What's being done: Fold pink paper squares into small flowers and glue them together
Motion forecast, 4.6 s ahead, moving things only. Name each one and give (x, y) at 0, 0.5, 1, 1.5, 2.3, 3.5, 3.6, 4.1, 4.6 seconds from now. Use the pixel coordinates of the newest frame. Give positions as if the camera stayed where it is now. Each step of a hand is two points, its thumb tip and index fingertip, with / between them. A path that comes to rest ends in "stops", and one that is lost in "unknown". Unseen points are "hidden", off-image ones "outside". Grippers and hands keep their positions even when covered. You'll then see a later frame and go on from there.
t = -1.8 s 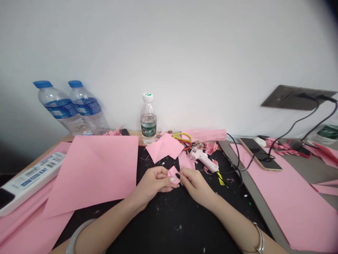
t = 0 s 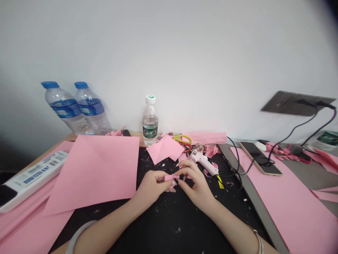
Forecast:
small folded pink paper piece: (171, 179) (171, 183) (174, 182) (173, 180) (176, 188) (176, 175) stops
left hand: (176, 181)/(177, 186) (176, 187)/(177, 193) (181, 188)/(181, 193) (179, 181)/(180, 185) (179, 192)/(182, 196) (172, 172)/(176, 180) (172, 172)/(176, 180) (175, 179)/(176, 183) (174, 178)/(173, 179)
right hand: (179, 178)/(175, 177) (174, 183)/(173, 185) (178, 178)/(180, 186) (184, 177)/(173, 183) (176, 182)/(186, 192) (178, 173)/(179, 176) (178, 174)/(179, 176) (176, 178)/(177, 179) (177, 178)/(175, 179)

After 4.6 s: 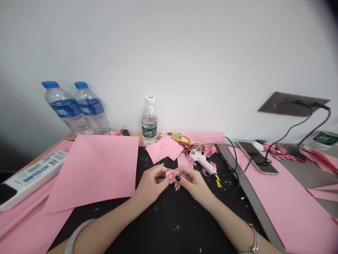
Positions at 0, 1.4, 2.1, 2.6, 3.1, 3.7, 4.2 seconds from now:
small folded pink paper piece: (173, 175) (173, 182) (173, 176) (172, 176) (175, 180) (170, 178) (174, 180)
left hand: (173, 176)/(172, 178) (178, 192)/(176, 176) (174, 181)/(171, 181) (176, 181)/(171, 182) (175, 177)/(177, 182) (172, 170)/(174, 175) (177, 182)/(178, 188)
right hand: (176, 177)/(174, 178) (174, 179)/(180, 184) (175, 176)/(181, 174) (177, 175)/(179, 174) (179, 175)/(178, 181) (180, 180)/(170, 175) (176, 177)/(178, 177)

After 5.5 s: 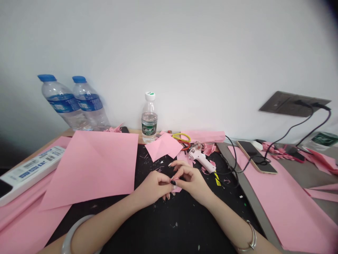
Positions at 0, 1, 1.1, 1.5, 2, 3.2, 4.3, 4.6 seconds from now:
small folded pink paper piece: (176, 187) (177, 182) (177, 182) (176, 185) (173, 171) (171, 174) (173, 176) (176, 180)
left hand: (175, 186)/(173, 197) (177, 179)/(177, 191) (178, 181)/(177, 191) (178, 185)/(178, 193) (175, 173)/(175, 178) (177, 175)/(178, 178) (171, 179)/(164, 187) (170, 192)/(172, 191)
right hand: (173, 181)/(174, 181) (183, 174)/(171, 180) (183, 172)/(173, 179) (174, 177)/(182, 186) (182, 168)/(178, 168) (181, 176)/(170, 170) (181, 170)/(185, 180) (171, 183)/(180, 189)

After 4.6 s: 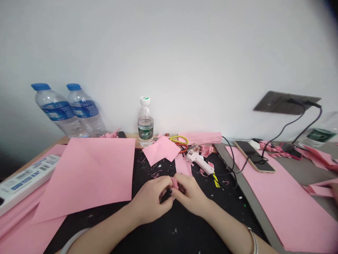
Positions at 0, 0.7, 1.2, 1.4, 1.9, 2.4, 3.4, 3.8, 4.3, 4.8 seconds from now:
small folded pink paper piece: (174, 183) (171, 178) (169, 180) (168, 178) (171, 184) (174, 188) (172, 187) (173, 190) (172, 185) (169, 179)
left hand: (168, 197)/(170, 196) (171, 175)/(176, 174) (171, 174)/(173, 181) (169, 171)/(172, 176) (177, 184)/(177, 191) (178, 190)/(175, 200) (175, 186)/(174, 197) (177, 191)/(176, 200) (176, 185)/(176, 191) (175, 179)/(176, 182)
right hand: (169, 188)/(178, 193) (175, 174)/(173, 171) (177, 179)/(169, 175) (177, 183)/(165, 172) (175, 179)/(177, 180) (173, 177)/(172, 182) (180, 176)/(169, 182) (173, 179)/(181, 188) (172, 181)/(173, 181) (179, 177)/(167, 178)

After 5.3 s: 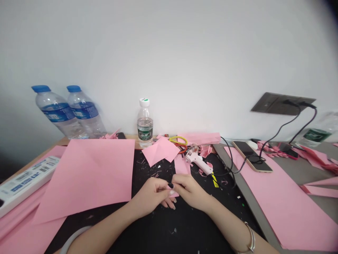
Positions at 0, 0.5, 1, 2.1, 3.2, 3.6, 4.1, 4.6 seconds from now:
small folded pink paper piece: (173, 192) (167, 174) (170, 177) (169, 181) (172, 183) (172, 177) (172, 177) (170, 180)
left hand: (176, 191)/(175, 200) (168, 175)/(172, 173) (171, 180)/(176, 177) (167, 179)/(167, 179) (169, 180)/(173, 182) (168, 177)/(172, 179) (168, 177)/(172, 177) (168, 184)/(169, 183)
right hand: (173, 183)/(180, 192) (174, 177)/(174, 180) (174, 177)/(171, 179) (173, 179)/(172, 185) (174, 176)/(176, 181) (175, 177)/(174, 177) (174, 176)/(174, 177) (175, 181)/(175, 189)

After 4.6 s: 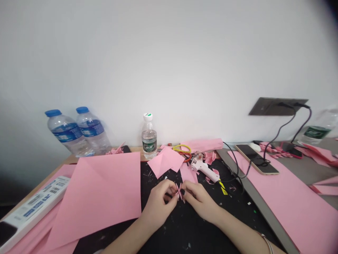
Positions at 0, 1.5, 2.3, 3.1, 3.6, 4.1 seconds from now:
small folded pink paper piece: (178, 191) (180, 193) (177, 195) (181, 199) stops
left hand: (176, 195)/(178, 194) (178, 198)/(179, 199) (175, 198)/(177, 204) (177, 201)/(177, 210) (180, 195)/(178, 206) (183, 194)/(179, 206)
right hand: (184, 192)/(184, 200) (185, 200)/(185, 203) (185, 202)/(186, 205) (179, 197)/(184, 205) (179, 194)/(185, 202) (179, 193)/(185, 206)

